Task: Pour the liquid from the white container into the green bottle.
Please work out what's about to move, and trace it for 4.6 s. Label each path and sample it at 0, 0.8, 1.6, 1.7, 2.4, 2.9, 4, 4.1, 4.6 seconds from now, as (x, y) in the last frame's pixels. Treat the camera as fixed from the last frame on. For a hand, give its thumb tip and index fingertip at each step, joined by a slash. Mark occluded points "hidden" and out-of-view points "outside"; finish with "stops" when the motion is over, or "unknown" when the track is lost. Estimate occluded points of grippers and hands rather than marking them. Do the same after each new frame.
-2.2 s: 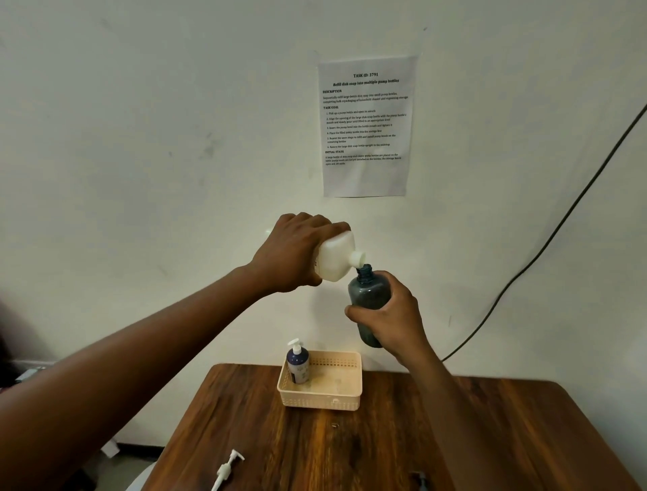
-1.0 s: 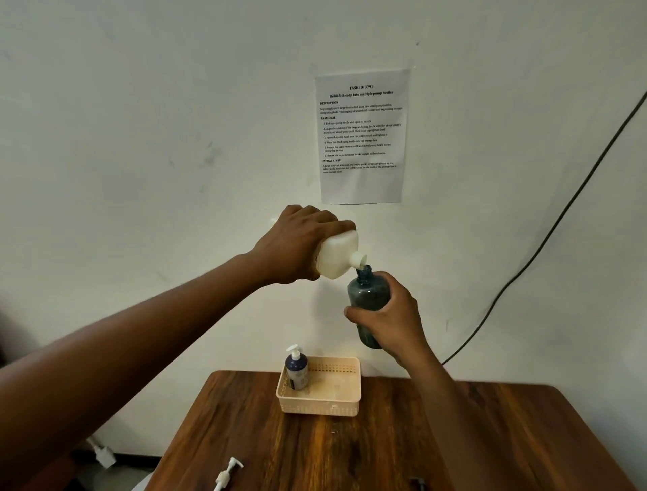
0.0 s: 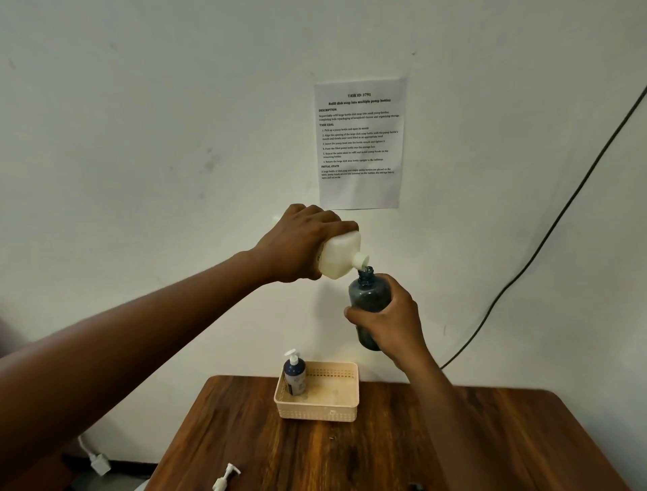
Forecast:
white square plastic container: (325, 248) (328, 242) (329, 238) (329, 238) (330, 236) (331, 235) (334, 230) stops
dark green bottle: (370, 308) (373, 303) (374, 301) (374, 301) (374, 300) (375, 299) stops
left hand: (318, 272)/(350, 230) (322, 266)/(354, 224) (322, 262)/(356, 221) (322, 261)/(355, 219) (321, 258)/(357, 217) (322, 256)/(359, 216) (322, 251)/(363, 211) (322, 250)/(363, 211) (322, 245)/(364, 206)
right hand: (344, 309)/(367, 274) (347, 305)/(369, 271) (348, 302)/(370, 268) (348, 301)/(370, 267) (348, 302)/(368, 271) (348, 300)/(368, 270) (349, 298)/(370, 266) stops

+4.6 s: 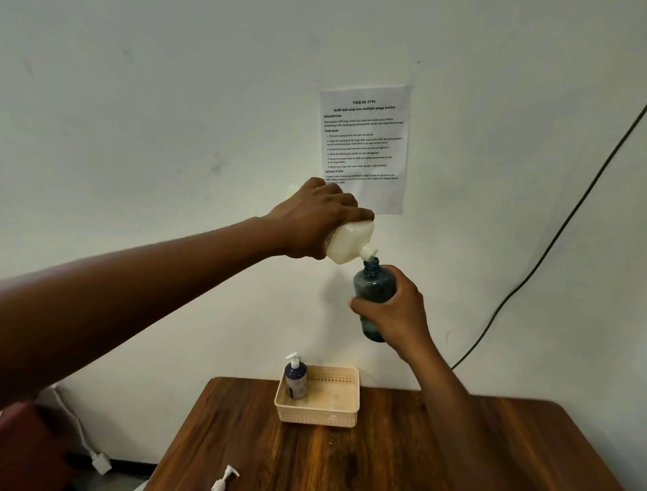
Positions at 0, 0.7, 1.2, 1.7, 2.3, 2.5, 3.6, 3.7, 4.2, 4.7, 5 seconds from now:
white square plastic container: (338, 231) (341, 224) (346, 215) (350, 209) (349, 209) (345, 215) (258, 360) (250, 379) (235, 463) (234, 487) (236, 479)
dark green bottle: (375, 300) (378, 296) (381, 290) (382, 287) (382, 287) (382, 289) (313, 338) (304, 346) (284, 375) (293, 384) (312, 383)
left hand: (324, 249)/(366, 212) (326, 242)/(370, 207) (329, 231)/(378, 199) (332, 223)/(382, 195) (332, 223)/(384, 194) (327, 233)/(375, 199) (267, 373)/(259, 335) (257, 392)/(250, 356) (233, 484)/(233, 446) outside/(231, 470) (253, 478)/(243, 432)
right hand: (349, 298)/(373, 267) (353, 293)/(376, 262) (356, 285)/(380, 255) (356, 282)/(381, 252) (356, 282)/(380, 253) (355, 284)/(381, 253) (282, 346)/(312, 310) (274, 355)/(303, 320) (259, 381)/(284, 351) (269, 389)/(294, 360) (286, 388)/(312, 359)

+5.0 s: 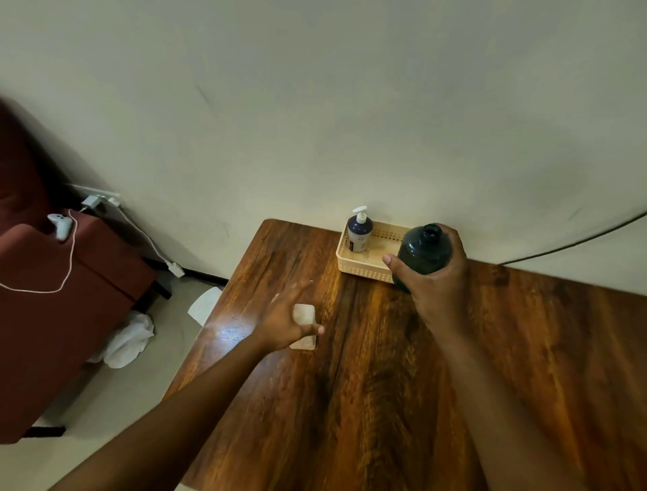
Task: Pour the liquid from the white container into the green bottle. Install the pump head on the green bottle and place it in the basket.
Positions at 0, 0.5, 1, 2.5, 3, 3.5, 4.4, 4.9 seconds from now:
dark green bottle: (423, 255) (593, 311) outside (447, 170) (434, 154) (457, 158) (493, 139) (509, 140)
dark pump head with yellow tube: (487, 384) (487, 384) (487, 384) (390, 9) outside outside outside outside
left hand: (325, 327)/(311, 282) (464, 357)/(464, 310) (513, 384)/(506, 356) (395, 38)/outside outside outside (576, 19)/outside (574, 38)/outside
right hand: (385, 255)/(427, 223) (542, 304)/(603, 279) (615, 340)/outside (402, 164)/(449, 118) (381, 145)/(437, 96) (405, 146)/(467, 93) (452, 110)/(501, 72) (459, 106)/(524, 70)

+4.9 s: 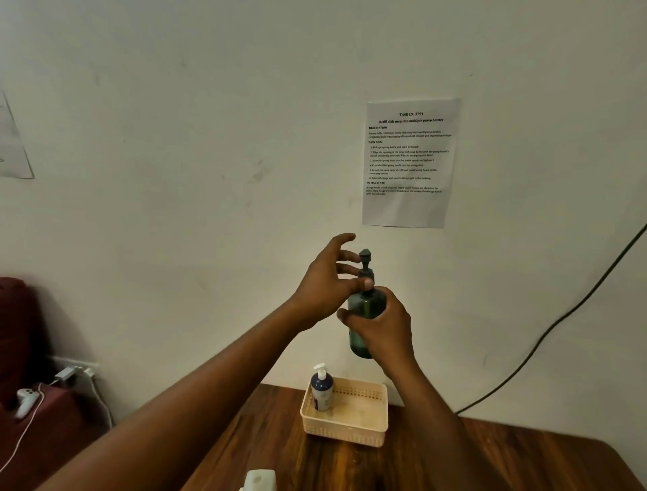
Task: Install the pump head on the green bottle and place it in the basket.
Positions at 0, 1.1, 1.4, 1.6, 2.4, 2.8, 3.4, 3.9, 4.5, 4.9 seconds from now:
dark green bottle: (366, 321) (371, 325) (371, 324) (373, 323) (375, 322) (380, 322) (379, 328) (377, 334) (355, 343) (341, 354)
dark pump head with yellow tube: (366, 269) (373, 272) (371, 269) (373, 272) (374, 267) (383, 268) (379, 269) (374, 273) (352, 299) (337, 323)
left hand: (371, 282)/(356, 237) (368, 283)/(378, 274) (377, 280)/(368, 276) (367, 282)/(379, 273) (384, 279)/(370, 276) (376, 279)/(388, 273) (388, 279)/(384, 287) (376, 281)/(384, 283) (321, 326)/(310, 290) (307, 352)/(297, 320)
right hand: (337, 306)/(365, 289) (344, 312)/(369, 292) (343, 309)/(370, 289) (345, 312)/(370, 291) (347, 308)/(374, 287) (351, 309)/(377, 287) (351, 316)/(372, 291) (353, 327)/(360, 297) (336, 332)/(352, 312) (325, 351)/(341, 332)

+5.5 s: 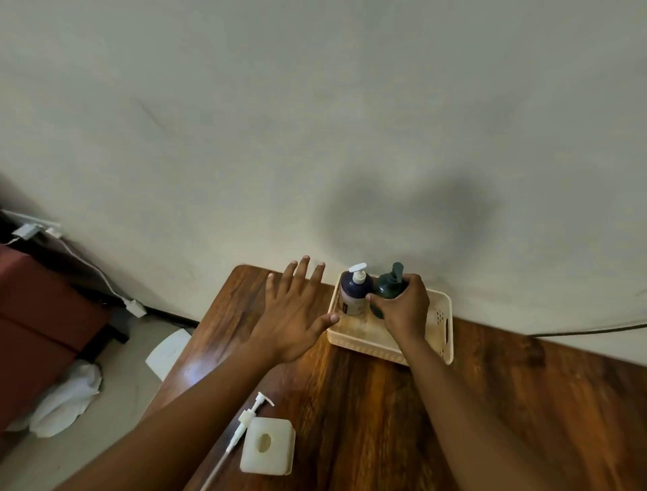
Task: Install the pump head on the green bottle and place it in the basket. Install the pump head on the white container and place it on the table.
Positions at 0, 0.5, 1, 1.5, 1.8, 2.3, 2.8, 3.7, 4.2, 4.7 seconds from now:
white square plastic container: (269, 446) (269, 446) (269, 446) (269, 446) (269, 446) (269, 446) (283, 439) outside outside hidden
white pump head with tube: (246, 418) (246, 418) (246, 418) (246, 418) (246, 418) (246, 418) (255, 413) outside hidden hidden
left hand: (338, 309)/(321, 262) (331, 320)/(317, 276) (324, 329)/(311, 288) (295, 339)/(279, 298) (262, 371)/(248, 331) (253, 409)/(242, 366) (256, 419)/(259, 398) outside unknown
right hand: (365, 296)/(394, 279) (364, 295)/(397, 285) (367, 295)/(394, 283) (369, 317)/(409, 293) (332, 403)/(376, 351) outside/(278, 398) (263, 471)/(292, 409) outside outside unknown

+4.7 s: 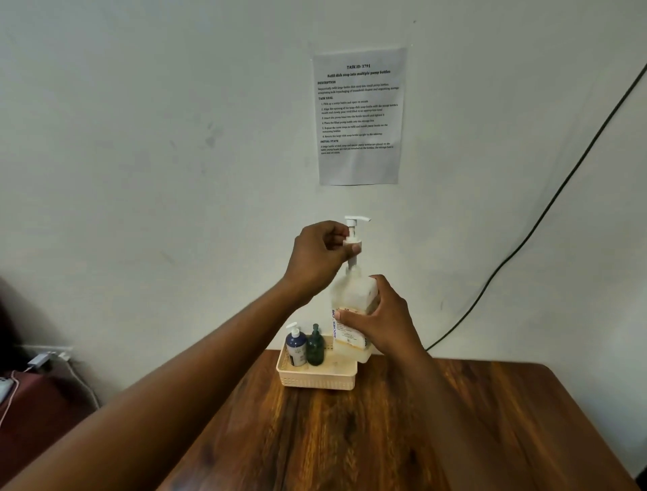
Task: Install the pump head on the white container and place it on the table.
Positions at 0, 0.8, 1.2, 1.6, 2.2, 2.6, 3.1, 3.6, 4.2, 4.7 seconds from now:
white square plastic container: (354, 314) (355, 307) (353, 303) (349, 295) (353, 295) (355, 291) (359, 285) (364, 283) (368, 301) (362, 304)
white pump head with tube: (352, 243) (352, 249) (348, 241) (351, 230) (353, 227) (351, 225) (354, 218) (362, 218) (363, 226) (365, 235)
left hand: (356, 248)/(349, 240) (352, 257)/(349, 245) (362, 249)/(349, 245) (343, 236)/(363, 231) (349, 232)/(365, 231) (352, 231)/(359, 226) (364, 227)/(354, 227) (358, 225)/(367, 220) (368, 236)/(374, 243) (374, 242)/(362, 248)
right hand: (333, 310)/(361, 281) (334, 298)/(362, 271) (332, 293)/(361, 263) (334, 286)/(352, 257) (339, 286)/(353, 253) (338, 282)/(355, 249) (341, 275)/(361, 247) (349, 276)/(363, 245) (357, 291)/(355, 261) (369, 295)/(366, 266)

